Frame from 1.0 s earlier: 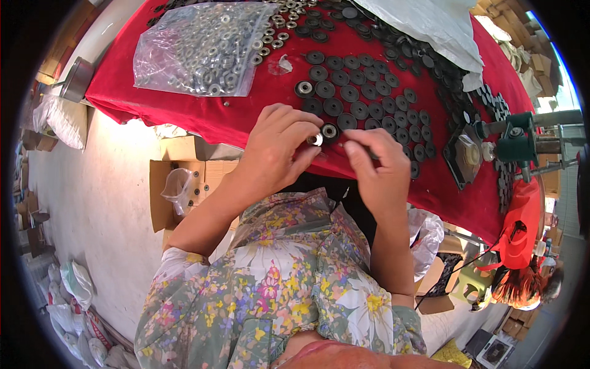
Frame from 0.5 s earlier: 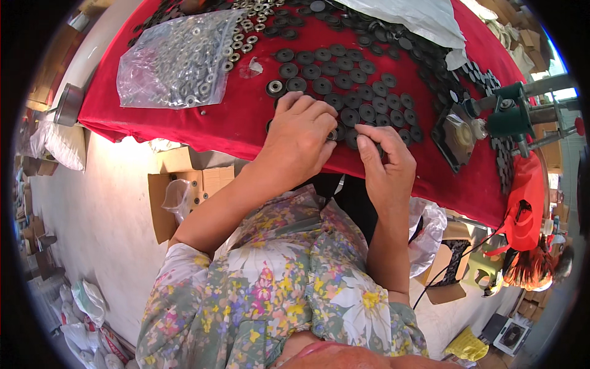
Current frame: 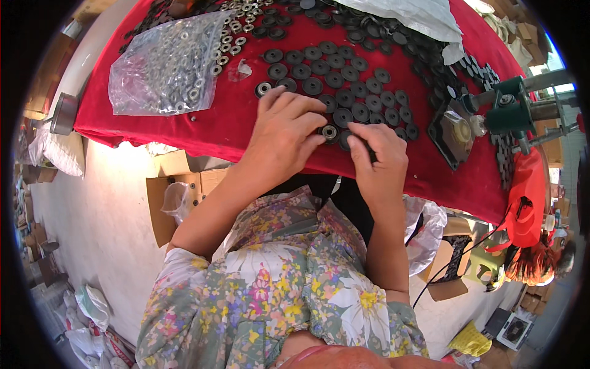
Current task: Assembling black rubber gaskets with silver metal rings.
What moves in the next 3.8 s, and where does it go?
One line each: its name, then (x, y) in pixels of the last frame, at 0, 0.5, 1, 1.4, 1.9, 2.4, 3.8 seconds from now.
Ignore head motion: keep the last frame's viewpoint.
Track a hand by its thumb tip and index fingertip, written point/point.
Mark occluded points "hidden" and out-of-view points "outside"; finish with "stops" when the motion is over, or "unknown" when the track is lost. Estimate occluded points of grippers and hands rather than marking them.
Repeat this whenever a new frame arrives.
left hand: (316, 137)/(318, 124) (268, 140)/(271, 123) (267, 141)/(268, 123) (268, 140)/(266, 125) (305, 177)/(301, 133) (301, 173)/(298, 127) (253, 41)/(241, 31)
right hand: (350, 140)/(352, 129) (332, 143)/(337, 130) (302, 139)/(303, 124) (310, 136)/(309, 122) (323, 156)/(331, 130) (321, 164)/(333, 130) (362, 162)/(374, 138)

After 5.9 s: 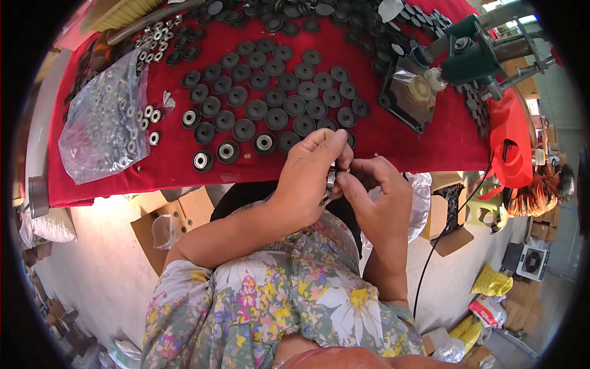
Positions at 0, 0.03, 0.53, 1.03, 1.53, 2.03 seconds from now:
handful of silver metal rings: (330, 182) (329, 184) (339, 206) (329, 210) (316, 212) (312, 210)
silver metal ring: hidden hidden hidden (374, 171) (345, 141) (345, 142)
left hand: (334, 129)/(338, 155) (335, 132)/(339, 157) (346, 165)/(349, 176) (341, 179)/(358, 199) (329, 191)/(343, 189) (329, 187)/(339, 183)
right hand: (341, 177)/(351, 167) (341, 179)/(350, 169) (346, 203)/(357, 194) (368, 180)/(374, 171) (344, 149)/(354, 141) (346, 150)/(360, 132)

